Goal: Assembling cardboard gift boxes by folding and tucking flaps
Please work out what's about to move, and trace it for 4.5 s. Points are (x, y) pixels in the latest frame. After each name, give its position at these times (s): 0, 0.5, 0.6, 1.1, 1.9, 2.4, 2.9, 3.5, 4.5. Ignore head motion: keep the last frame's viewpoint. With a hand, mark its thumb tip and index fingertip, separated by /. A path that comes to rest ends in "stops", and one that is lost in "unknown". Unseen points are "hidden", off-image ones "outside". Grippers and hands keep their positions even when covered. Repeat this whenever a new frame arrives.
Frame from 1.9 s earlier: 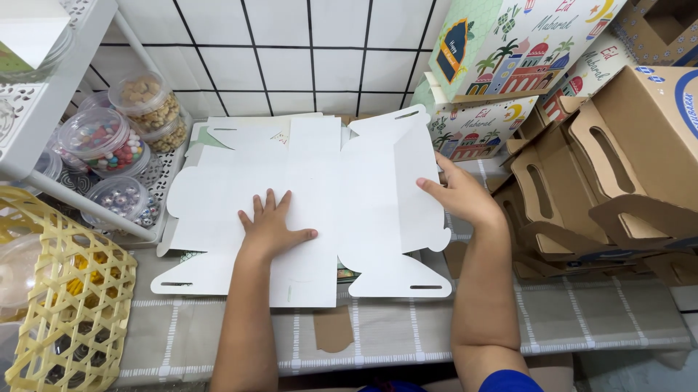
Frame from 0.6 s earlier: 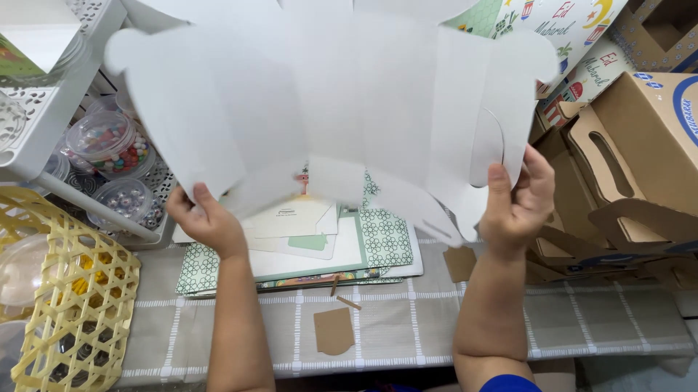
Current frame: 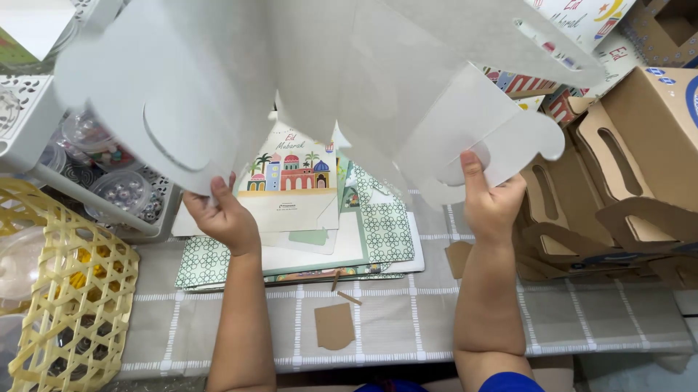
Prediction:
green and white die-cut gift box: (316, 71) (326, 90) (326, 93) (324, 105) (300, 117) (302, 125) (304, 127) (304, 126) (328, 181)
left hand: (212, 182)/(193, 174) (181, 186)/(165, 181) (171, 188)/(156, 184) (166, 190)/(154, 189) (207, 182)/(143, 171) (275, 242)/(246, 186) (270, 231)/(244, 186) (264, 218)/(240, 189) (241, 202)/(221, 207)
right hand: (463, 152)/(465, 153) (481, 138)/(481, 139) (490, 139)/(493, 136) (474, 143)/(485, 129) (392, 206)/(405, 156) (395, 225)/(383, 174) (377, 220)/(363, 183) (427, 158)/(461, 132) (452, 186)/(451, 149)

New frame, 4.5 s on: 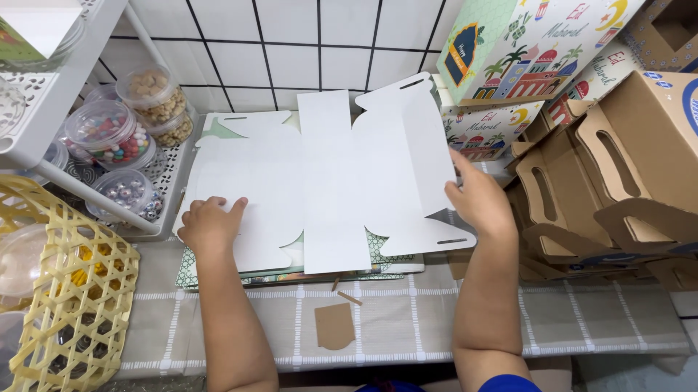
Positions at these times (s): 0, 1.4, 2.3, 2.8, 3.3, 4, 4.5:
green and white die-cut gift box: (329, 180) (322, 175) (321, 174) (322, 173) (322, 170) (315, 174) (319, 178)
left hand: (243, 200)/(222, 205) (336, 256)/(342, 214) (318, 224)/(321, 212) (311, 204)/(310, 191) (287, 182)/(281, 176) (288, 185)/(283, 180) (296, 185)/(287, 177)
right hand: (451, 185)/(451, 149) (443, 188)/(443, 160) (435, 191)/(435, 159) (443, 188)/(450, 154) (436, 180)/(462, 138) (450, 219)/(394, 161) (363, 187)/(388, 151)

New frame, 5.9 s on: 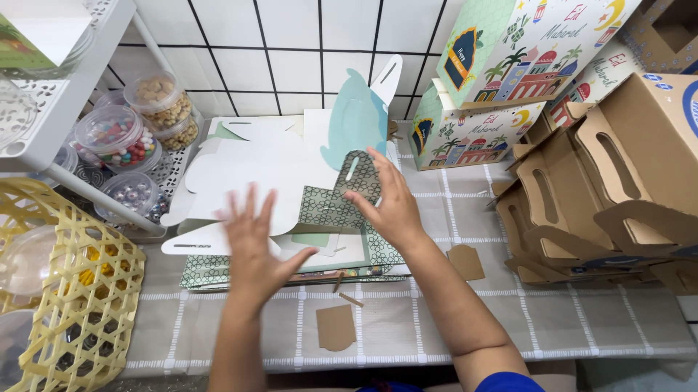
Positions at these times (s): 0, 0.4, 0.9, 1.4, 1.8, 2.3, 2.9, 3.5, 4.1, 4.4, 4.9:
green and white die-cut gift box: (325, 180) (323, 175) (335, 165) (343, 158) (344, 158) (346, 155) (348, 152) (357, 147) (364, 140) (370, 140) (386, 125)
left hand: (313, 244)/(267, 189) (270, 241)/(217, 220) (341, 244)/(277, 164) (344, 177)/(268, 135) (340, 176)/(276, 137) (343, 182)/(291, 141) (347, 182)/(296, 137) (351, 186)/(325, 143) (359, 192)/(346, 149) (334, 180)/(307, 151) (311, 161)/(336, 162)
right hand: (346, 192)/(365, 161) (360, 180)/(385, 148) (376, 172)/(394, 146) (379, 168)/(396, 149) (378, 169)/(395, 152) (378, 170)/(395, 146) (378, 171)/(391, 148) (394, 164)/(408, 132) (379, 173)/(420, 128) (370, 182)/(453, 132) (439, 182)/(543, 156)

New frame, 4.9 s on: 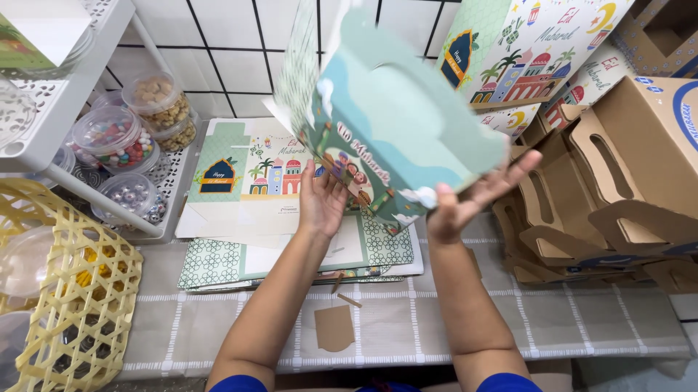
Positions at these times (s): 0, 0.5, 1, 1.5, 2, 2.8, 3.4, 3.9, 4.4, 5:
green and white die-cut gift box: (382, 125) (338, 111) (332, 145) (361, 134) (391, 182) (355, 152) (363, 139) (355, 135) (344, 137) (335, 137)
left hand: (307, 162)/(332, 163) (336, 210)/(295, 148) (335, 225)/(295, 145) (339, 218)/(230, 165) (321, 194)/(285, 179) (308, 181)/(300, 162) (347, 200)/(271, 172) (351, 210)/(349, 193) (333, 197)/(300, 190) (315, 187)/(281, 180)
right hand: (434, 181)/(534, 155) (440, 159)/(491, 140) (485, 176)/(532, 142) (501, 210)/(542, 154) (429, 215)/(461, 133) (377, 220)/(413, 133) (409, 185)/(422, 131) (418, 171)/(440, 131) (433, 159)/(425, 132) (404, 171)/(417, 134)

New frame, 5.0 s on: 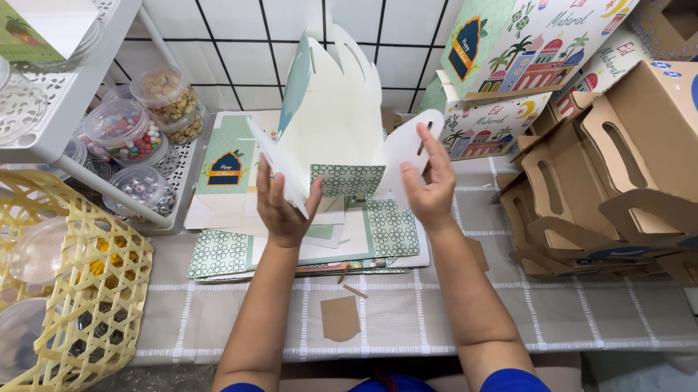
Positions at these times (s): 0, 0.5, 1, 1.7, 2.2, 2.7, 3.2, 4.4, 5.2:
green and white die-cut gift box: (340, 131) (340, 132) (333, 134) (320, 133) (300, 138) (323, 130) (345, 129) (340, 118) (343, 123)
left hand: (320, 182)/(285, 175) (341, 188)/(330, 165) (334, 181)/(297, 151) (314, 173)/(260, 191) (298, 163)/(274, 191) (335, 179)/(265, 168) (365, 200)/(275, 183) (357, 194)/(284, 174) (365, 211)/(299, 169)
right hand: (411, 166)/(424, 127) (384, 169)/(435, 136) (355, 197)/(381, 134) (362, 189)/(363, 158) (340, 208)/(342, 170) (378, 190)/(376, 158) (420, 172)/(455, 129) (374, 184)/(374, 184) (368, 191)/(368, 190)

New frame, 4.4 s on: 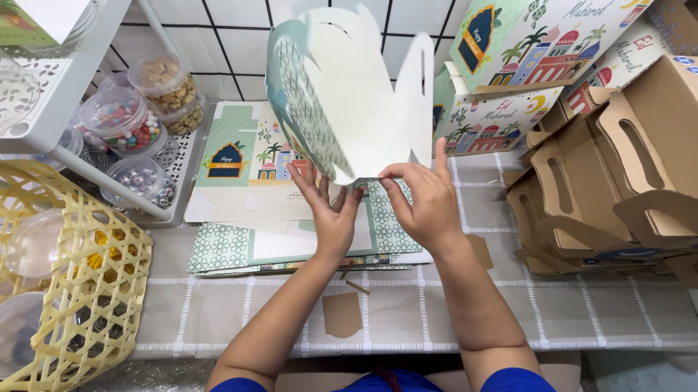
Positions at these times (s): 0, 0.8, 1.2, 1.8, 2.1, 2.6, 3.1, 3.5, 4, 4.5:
green and white die-cut gift box: (347, 109) (350, 115) (333, 125) (344, 125) (334, 136) (332, 131) (333, 129) (333, 130) (347, 127) (350, 126)
left hand: (362, 188)/(288, 167) (371, 206)/(304, 161) (378, 230)/(356, 188) (339, 208)/(314, 215) (371, 204)/(286, 166) (330, 182)/(259, 163) (329, 181)/(276, 155) (328, 180)/(279, 156) (349, 188)/(296, 156) (353, 193)/(304, 162)
right hand: (381, 178)/(381, 178) (375, 186)/(375, 184) (362, 193)/(363, 190) (379, 185)/(378, 183) (372, 183)/(381, 174) (390, 178)/(375, 174) (390, 189)/(390, 140) (400, 184)/(389, 146) (369, 185)/(423, 137) (351, 205)/(422, 136)

